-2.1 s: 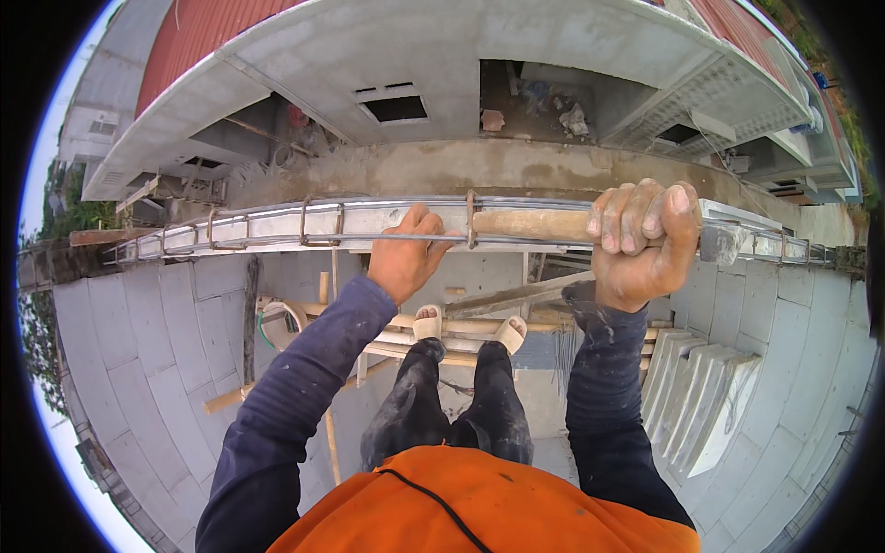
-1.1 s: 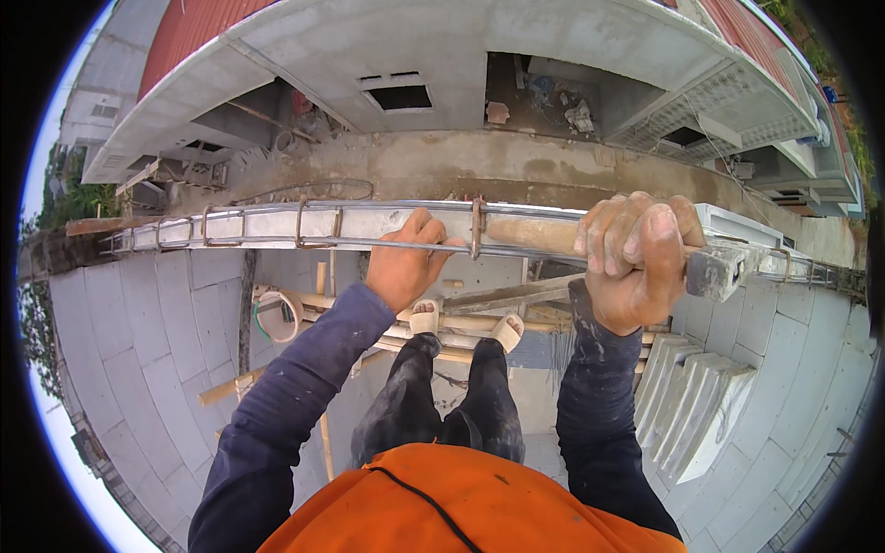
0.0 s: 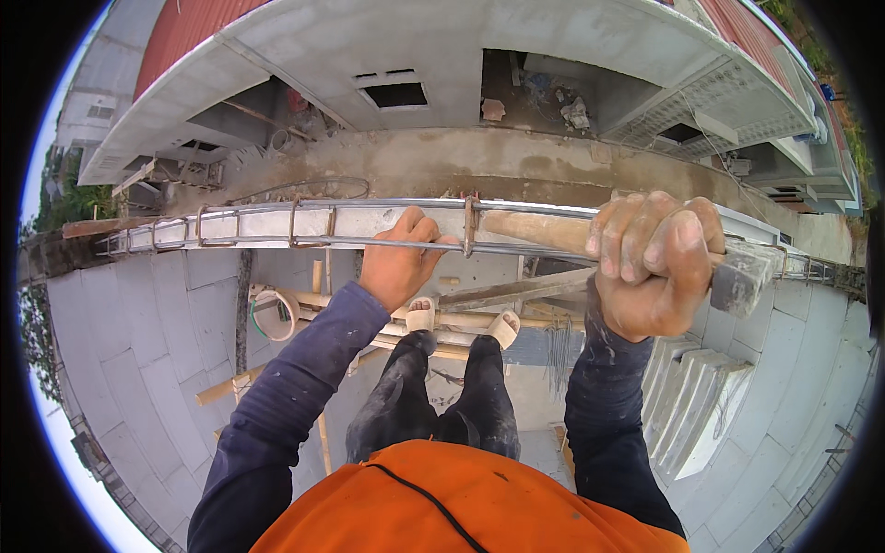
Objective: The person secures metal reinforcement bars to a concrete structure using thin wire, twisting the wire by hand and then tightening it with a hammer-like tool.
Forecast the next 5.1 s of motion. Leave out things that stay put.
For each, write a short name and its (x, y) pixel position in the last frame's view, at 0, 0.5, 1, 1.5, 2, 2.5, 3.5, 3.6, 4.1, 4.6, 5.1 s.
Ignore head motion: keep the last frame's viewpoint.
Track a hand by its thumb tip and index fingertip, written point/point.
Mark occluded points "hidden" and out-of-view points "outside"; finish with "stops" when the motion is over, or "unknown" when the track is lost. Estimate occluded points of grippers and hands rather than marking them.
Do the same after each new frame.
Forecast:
wooden-handled hatchet: (636, 243) (665, 273) (500, 357) (488, 405) (485, 411) (453, 379) (456, 389) (460, 392) (507, 366) (546, 420) (542, 404)
single steel nail: hidden hidden hidden (441, 347) (439, 350) (386, 311) (366, 267) (361, 265) (441, 330) (451, 215) (464, 224)
few long steel nails: hidden hidden hidden (415, 354) (369, 336) (384, 350) (391, 294) (384, 292) (427, 338) (446, 228) (460, 235)
left hand: (453, 242)/(430, 239) (452, 230)/(437, 225) (462, 335)/(464, 285) (426, 373)/(448, 344) (365, 313)/(414, 307) (377, 310)/(406, 328) (373, 265)/(387, 266) (367, 266)/(382, 267) (449, 338)/(448, 328) (458, 218)/(460, 205) (473, 223)/(470, 215)
right hand: (657, 209)/(646, 248) (747, 219)/(720, 258) (449, 360)/(464, 342) (461, 350)/(470, 343) (465, 354)/(475, 346) (401, 325)/(412, 319) (412, 374)/(421, 359) (413, 375)/(422, 360) (444, 359)/(473, 349) (525, 386)/(536, 373) (509, 409)/(542, 383)

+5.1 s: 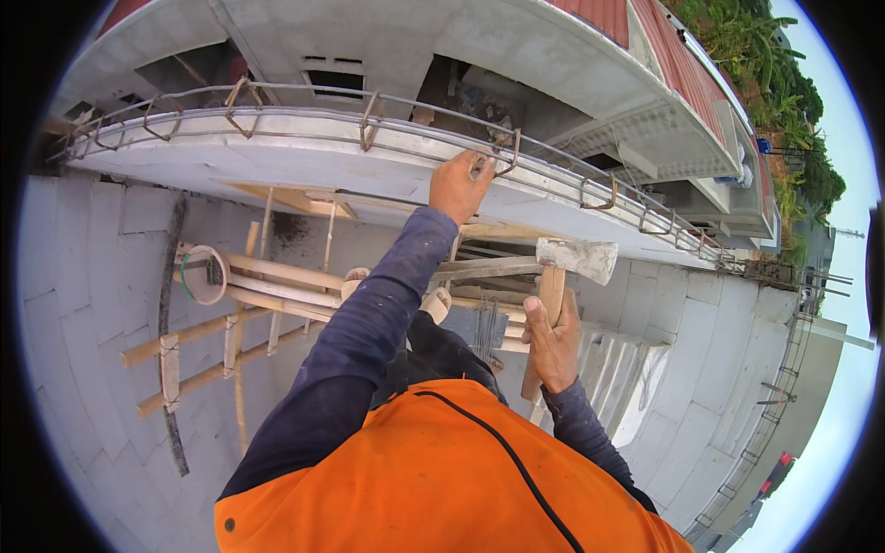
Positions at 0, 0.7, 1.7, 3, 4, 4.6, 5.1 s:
wooden-handled hatchet: (550, 301) (551, 144) (563, 137) (551, 121) (559, 125) (559, 131) (541, 122)
few long steel nails: (473, 173) (491, 175) (491, 175) (492, 172) (485, 174) (483, 188) (493, 187)
left hand: (490, 163)/(482, 160) (498, 167)/(494, 159) (499, 167)/(495, 159) (499, 165)/(495, 157) (492, 165)/(489, 159) (463, 189)/(485, 167) (472, 189)/(497, 164)
right hand: (532, 300)/(541, 292) (522, 148)/(541, 128) (518, 141)/(538, 121) (522, 133)/(537, 115) (523, 138)/(537, 114) (523, 139)/(540, 115) (528, 125)/(550, 119)

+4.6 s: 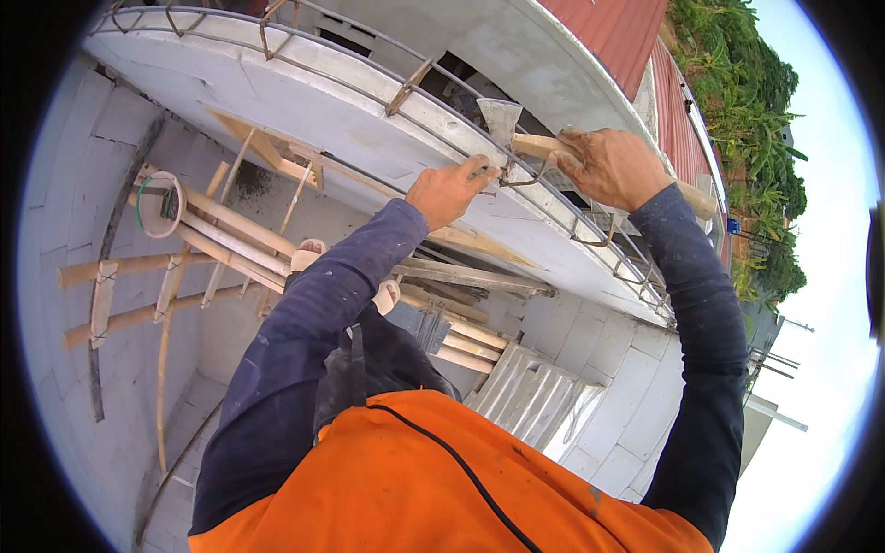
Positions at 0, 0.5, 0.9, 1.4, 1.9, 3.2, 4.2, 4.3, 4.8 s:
wooden-handled hatchet: (588, 160) (579, 147) (640, 133) (634, 65) (582, 66) (576, 52) (567, 83) (565, 72) (595, 70)
few long steel nails: (485, 192) (496, 194) (500, 200) (502, 201) (502, 203) (500, 204) (475, 192) stops
left hand: (464, 188)/(494, 173) (474, 190)/(507, 173) (479, 193)/(512, 169) (478, 193)/(511, 170) (479, 194)/(511, 169) (475, 197)/(510, 172) (449, 185)/(477, 161) stops
right hand: (554, 158)/(572, 140) (570, 146)/(584, 146) (611, 141)/(620, 129) (642, 9)/(630, 54) (548, 27)/(559, 71) (538, 16)/(555, 62) (539, 44)/(553, 84) (542, 36)/(556, 77) (590, 29)/(592, 71)

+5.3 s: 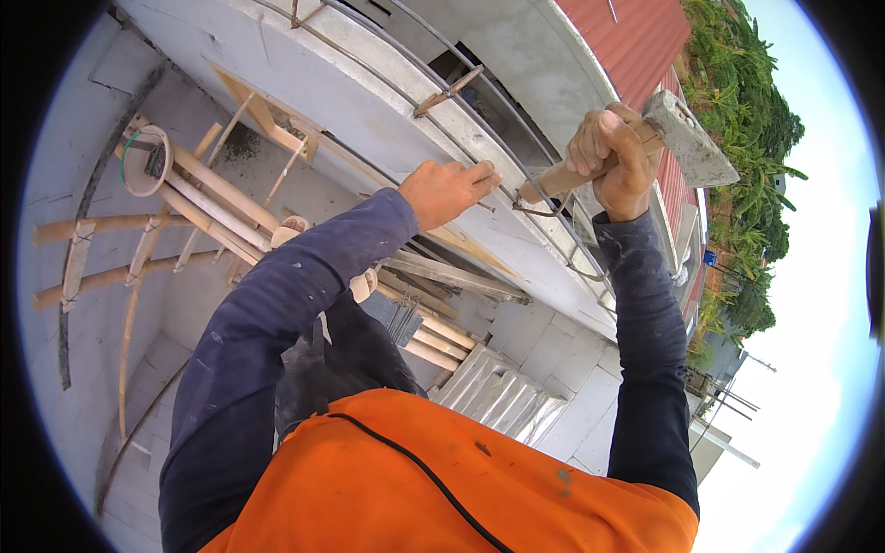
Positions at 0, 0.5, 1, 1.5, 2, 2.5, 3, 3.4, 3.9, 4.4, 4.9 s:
wooden-handled hatchet: (619, 149) (661, 160) (617, 172) (687, 186) (697, 375) (455, 344) (430, 333) (367, 277) (249, 195) (192, 192) (171, 200)
few long steel nails: (485, 207) (483, 205) (482, 208) (478, 201) (477, 186) (337, 97) (332, 134) (312, 210) (224, 120) (135, 153) (129, 180)
left hand: (461, 193)/(497, 175) (457, 192)/(494, 173) (459, 196)/(496, 178) (458, 189)/(483, 175) (463, 176)/(472, 169) (331, 100)/(353, 60) (317, 156)/(332, 86) (300, 180)/(361, 176) (201, 63)/(243, 119) (155, 81)/(190, 65) (135, 170)/(142, 175)
right hand: (610, 116)/(615, 153) (677, 133)/(657, 160) (614, 140)/(611, 172) (699, 162)/(671, 183) (754, 403)/(721, 395) (440, 304)/(441, 293) (413, 276)/(414, 257) (321, 216)/(330, 200) (250, 97)/(269, 103) (182, 115)/(201, 116) (146, 165)/(166, 166)

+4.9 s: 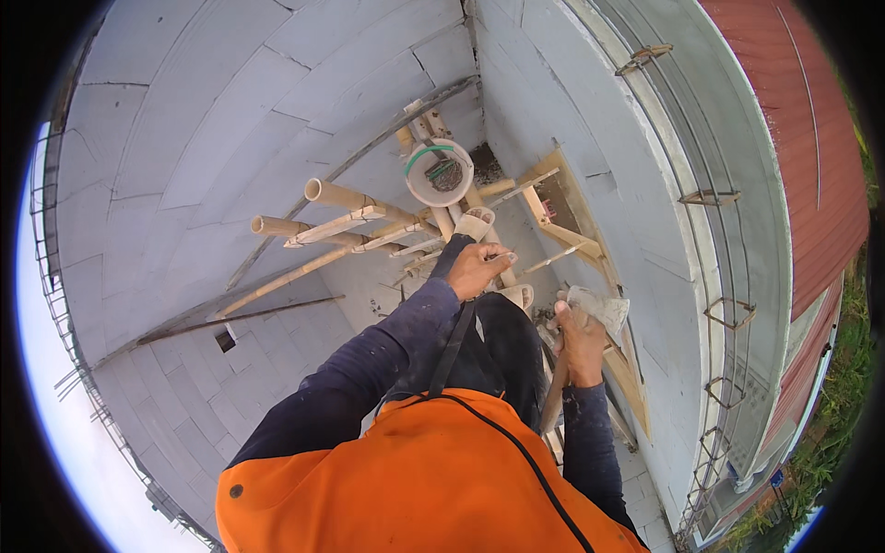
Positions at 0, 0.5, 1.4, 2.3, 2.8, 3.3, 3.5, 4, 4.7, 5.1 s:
wooden-handled hatchet: (570, 348) (535, 354) (528, 341) (530, 343) (533, 350) (532, 349) (534, 347) (535, 339) stops
left hand: (513, 258)/(510, 261) (433, 194)/(431, 192) (421, 186)/(424, 185) (433, 188)/(435, 187) (437, 181)/(438, 182) (438, 176)/(441, 182) (429, 181)/(428, 186) (447, 192)/(440, 192) (434, 180)/(438, 186) (451, 190)/(447, 193)
right hand: (561, 302)/(560, 300) (519, 325)/(519, 333) (517, 325)/(513, 336) (521, 321)/(515, 334) (523, 322)/(516, 335) (525, 322)/(518, 335) (526, 322)/(518, 335) (529, 318)/(521, 334) stops

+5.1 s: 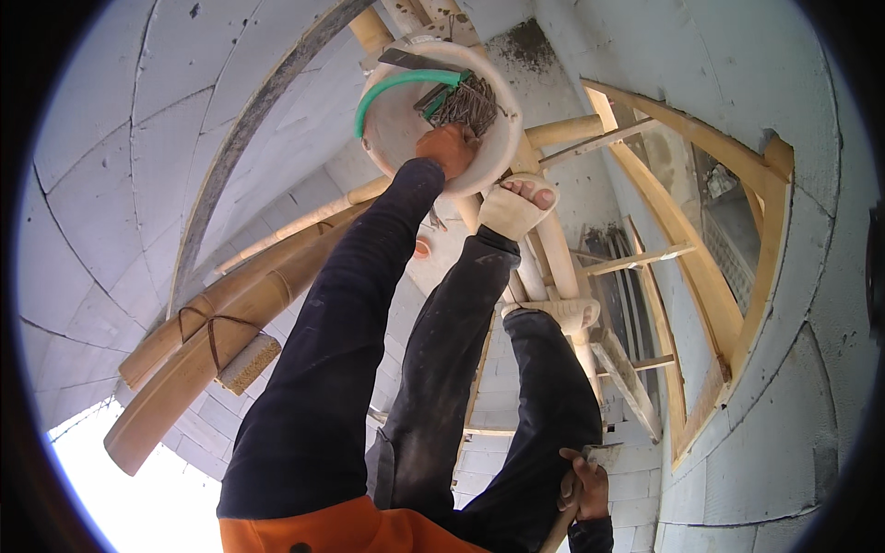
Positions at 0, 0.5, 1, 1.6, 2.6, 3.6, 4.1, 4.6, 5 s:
wooden-handled hatchet: (577, 492) (574, 492) (568, 452) (557, 381) (593, 467) (613, 511) hidden outside outside
small bunch of steel nails: hidden hidden (466, 186) (480, 257) (419, 130) (468, 248) hidden outside outside
left hand: (473, 138)/(466, 139) (469, 118)/(463, 120) (454, 182)/(457, 199) (463, 237)/(479, 249) (432, 135)/(426, 124) (525, 256)/(526, 252) unknown
right hand: (580, 458)/(563, 456) (577, 460)/(561, 457) (547, 402)/(545, 392) (523, 341)/(532, 332) (575, 428)/(575, 428) (594, 486)/(620, 449) unknown

